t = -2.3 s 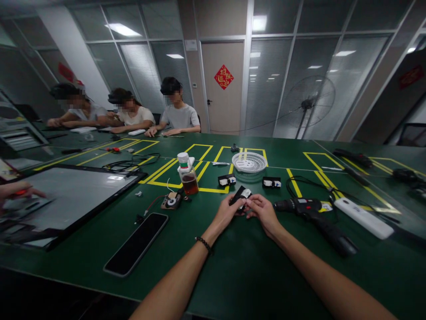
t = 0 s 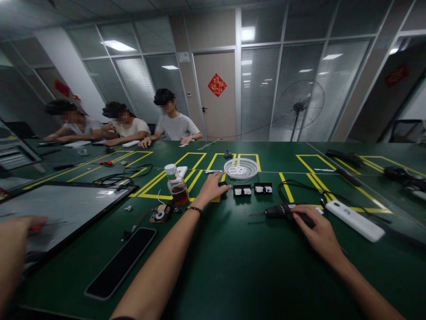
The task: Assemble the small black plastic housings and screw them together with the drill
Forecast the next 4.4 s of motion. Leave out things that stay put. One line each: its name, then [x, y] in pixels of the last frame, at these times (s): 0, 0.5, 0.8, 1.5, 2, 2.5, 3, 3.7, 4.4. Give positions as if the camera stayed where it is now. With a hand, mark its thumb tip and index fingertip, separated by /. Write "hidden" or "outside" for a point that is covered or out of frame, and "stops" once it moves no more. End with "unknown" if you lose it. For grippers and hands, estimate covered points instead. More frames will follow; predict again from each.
black plastic housing with white inserts: [222, 188] [220, 192] [222, 205] [241, 214] [245, 218] [245, 218] [244, 216] [244, 221] [224, 202]
left hand: [230, 186]/[226, 174] [221, 199]/[217, 195] [223, 207]/[225, 207] [245, 222]/[240, 207] [252, 231]/[244, 207] [249, 224]/[249, 214] [245, 219]/[248, 217] [243, 217]/[250, 218] [221, 201]/[227, 202]
right hand: [298, 216]/[293, 211] [302, 214]/[298, 208] [304, 215]/[299, 208] [248, 219]/[249, 216] [253, 224]/[254, 221] [253, 222]/[254, 221] [252, 221]/[251, 218] [252, 222]/[245, 217] [301, 231]/[309, 219]

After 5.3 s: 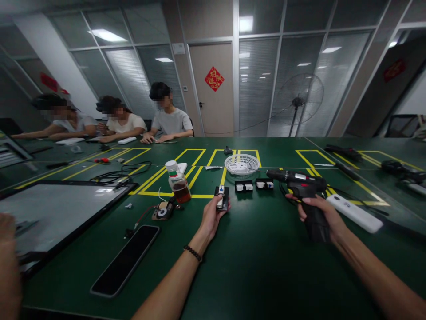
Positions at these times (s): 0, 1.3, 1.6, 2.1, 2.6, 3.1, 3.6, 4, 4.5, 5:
black cordless drill: [308, 193] [302, 225] stops
left hand: [221, 196]/[225, 195] [233, 202]/[229, 195] stops
right hand: [305, 197]/[292, 196] [293, 233]/[285, 238] [292, 232]/[284, 239] [293, 232]/[285, 237] [293, 233]/[285, 238] [293, 233]/[284, 237] [292, 232]/[287, 240] stops

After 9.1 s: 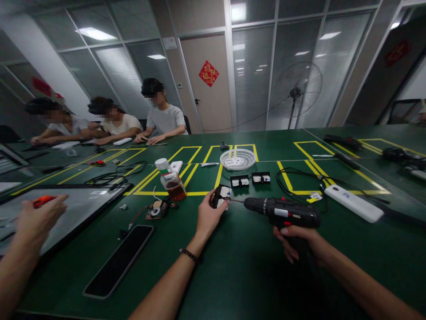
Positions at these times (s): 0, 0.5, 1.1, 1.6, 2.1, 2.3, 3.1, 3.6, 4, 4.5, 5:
black plastic housing with white inserts: [221, 196] [221, 197] [223, 200] [223, 197] [213, 190] [212, 191] [212, 193] [214, 192] [216, 193] [223, 194] [223, 196]
black cordless drill: [294, 222] [294, 222] [293, 210] [295, 206] [298, 204] [291, 203] [294, 205] stops
small dark metal part: hidden hidden hidden [227, 208] [227, 208] [227, 208] [224, 208] [230, 203] [232, 198] hidden hidden
left hand: [227, 200]/[218, 189] [227, 200]/[218, 189] [229, 208]/[219, 191] [225, 209]/[221, 187] [217, 195]/[213, 190] [215, 195]/[214, 192] [215, 196]/[216, 193] [217, 196]/[217, 194] [220, 196]/[219, 193] [227, 202]/[226, 195] [227, 204]/[223, 193]
right hand: [284, 230]/[281, 240] [283, 230]/[279, 238] [288, 212]/[282, 221] [291, 206]/[287, 210] [295, 203]/[307, 212] [287, 198]/[288, 196] [226, 208]/[226, 206] [232, 204]/[232, 205] [232, 197]/[232, 196] [230, 197]/[231, 195] [230, 197]/[235, 195]

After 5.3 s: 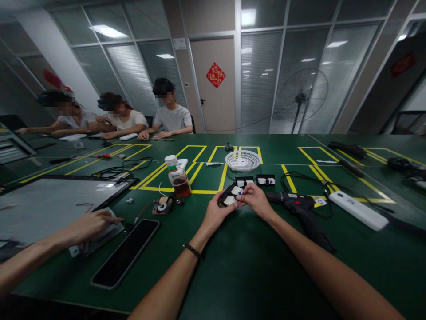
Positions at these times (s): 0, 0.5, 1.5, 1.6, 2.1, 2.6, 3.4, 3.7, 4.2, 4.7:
black plastic housing with white inserts: [230, 196] [230, 196] [220, 192] [220, 192] [224, 191] stops
left hand: [237, 204]/[230, 190] [234, 199]/[234, 194] [216, 190]/[219, 188] [217, 191]/[219, 188] [224, 194]/[227, 191] [226, 195]/[227, 193] stops
right hand: [240, 197]/[245, 193] [237, 197]/[243, 195] [248, 214]/[245, 217] [247, 212]/[244, 215] [234, 194]/[231, 194] [233, 197]/[234, 193] stops

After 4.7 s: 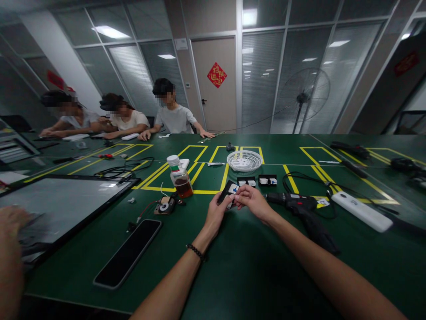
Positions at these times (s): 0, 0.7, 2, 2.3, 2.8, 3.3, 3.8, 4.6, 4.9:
black plastic housing with white inserts: [229, 193] [223, 191] [226, 193] [227, 193] [228, 194] [229, 195] [232, 196] [241, 203] [243, 205]
left hand: [232, 197]/[231, 193] [223, 193]/[225, 190] [232, 198]/[226, 191] [233, 199]/[227, 190] [235, 200]/[230, 192] [236, 201]/[233, 194] [240, 203]/[234, 193] [240, 201]/[244, 201] [241, 201]/[244, 201]
right hand: [236, 198]/[238, 195] [238, 206]/[236, 205] [237, 195]/[233, 191] [238, 196]/[233, 196] [235, 196]/[231, 196] [237, 197]/[235, 196] [239, 199]/[241, 192] [246, 203]/[244, 192] [247, 206]/[247, 194]

